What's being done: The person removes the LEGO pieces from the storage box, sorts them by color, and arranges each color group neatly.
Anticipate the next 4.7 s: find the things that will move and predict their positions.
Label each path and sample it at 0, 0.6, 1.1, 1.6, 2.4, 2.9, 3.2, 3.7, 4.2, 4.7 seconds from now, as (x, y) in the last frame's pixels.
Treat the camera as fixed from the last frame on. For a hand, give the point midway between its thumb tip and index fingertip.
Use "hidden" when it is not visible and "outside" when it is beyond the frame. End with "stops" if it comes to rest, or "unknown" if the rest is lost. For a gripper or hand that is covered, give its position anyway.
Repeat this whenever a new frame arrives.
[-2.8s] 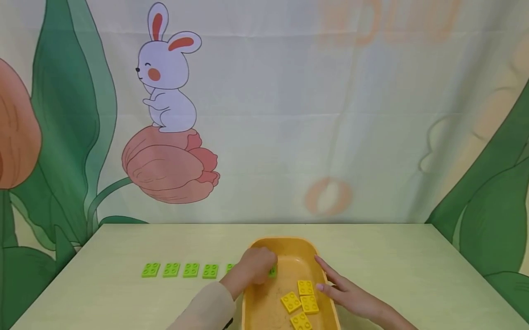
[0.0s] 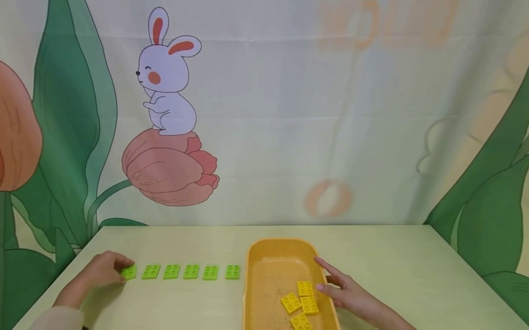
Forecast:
left hand: (141, 263) (139, 262) (139, 261) (152, 256) (232, 283) (280, 312) (297, 325) outside outside outside

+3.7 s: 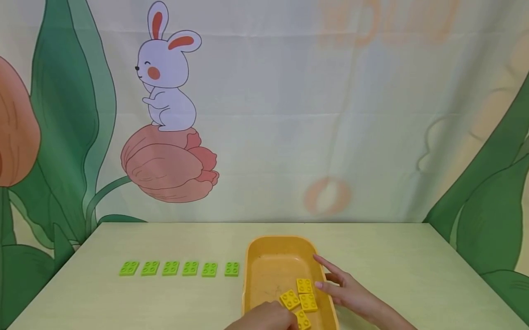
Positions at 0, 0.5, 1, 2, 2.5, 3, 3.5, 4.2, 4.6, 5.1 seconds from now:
yellow square LEGO brick: hidden hidden hidden (227, 292) (218, 297) (221, 298) (223, 300) (226, 301) stops
left hand: outside outside (296, 328) (235, 283) (225, 287) (227, 288) (228, 291) (226, 293) (228, 292) (233, 284)

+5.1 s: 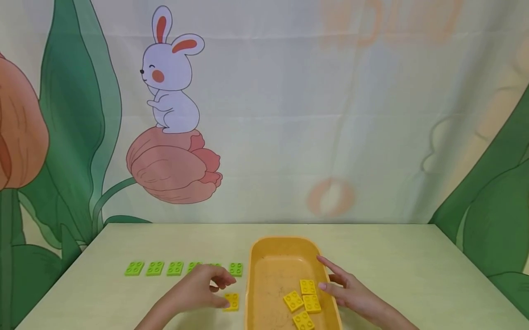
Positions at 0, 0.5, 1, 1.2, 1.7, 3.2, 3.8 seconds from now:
yellow square LEGO brick: hidden hidden hidden hidden hidden (282, 302) (240, 286)
left hand: (236, 285) (271, 290) (308, 316) (313, 322) outside (282, 294) (244, 279)

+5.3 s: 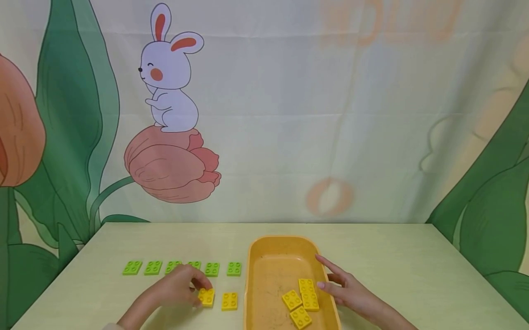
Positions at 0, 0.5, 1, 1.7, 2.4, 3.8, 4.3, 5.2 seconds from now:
yellow square LEGO brick: (301, 318) (301, 318) (301, 318) (301, 318) (301, 318) (302, 324) (302, 325) (286, 311)
left hand: (212, 288) (212, 289) (212, 290) (219, 284) (278, 295) (303, 315) (305, 323) (285, 301)

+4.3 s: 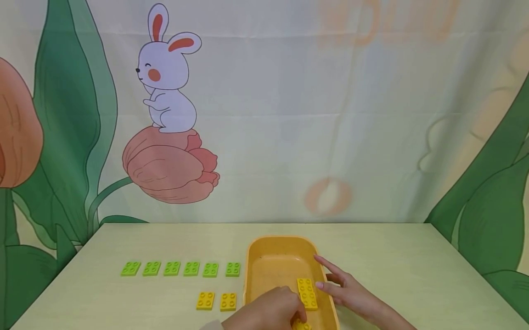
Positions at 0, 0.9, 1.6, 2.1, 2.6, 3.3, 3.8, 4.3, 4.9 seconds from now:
yellow square LEGO brick: (301, 324) (285, 311) (234, 295) (201, 291) (184, 293) (183, 299) stops
left hand: (304, 322) (284, 301) (238, 286) (208, 280) (192, 285) (189, 290) (190, 289) (192, 288) (217, 277)

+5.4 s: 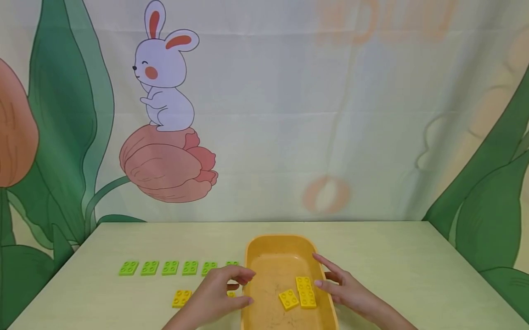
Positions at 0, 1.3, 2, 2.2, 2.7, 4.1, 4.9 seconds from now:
yellow square LEGO brick: (288, 299) (290, 298) (287, 300) (285, 298) (257, 290) (162, 293) (160, 297)
left hand: (257, 278) (287, 290) (288, 291) (285, 291) (258, 282) (172, 284) (170, 286)

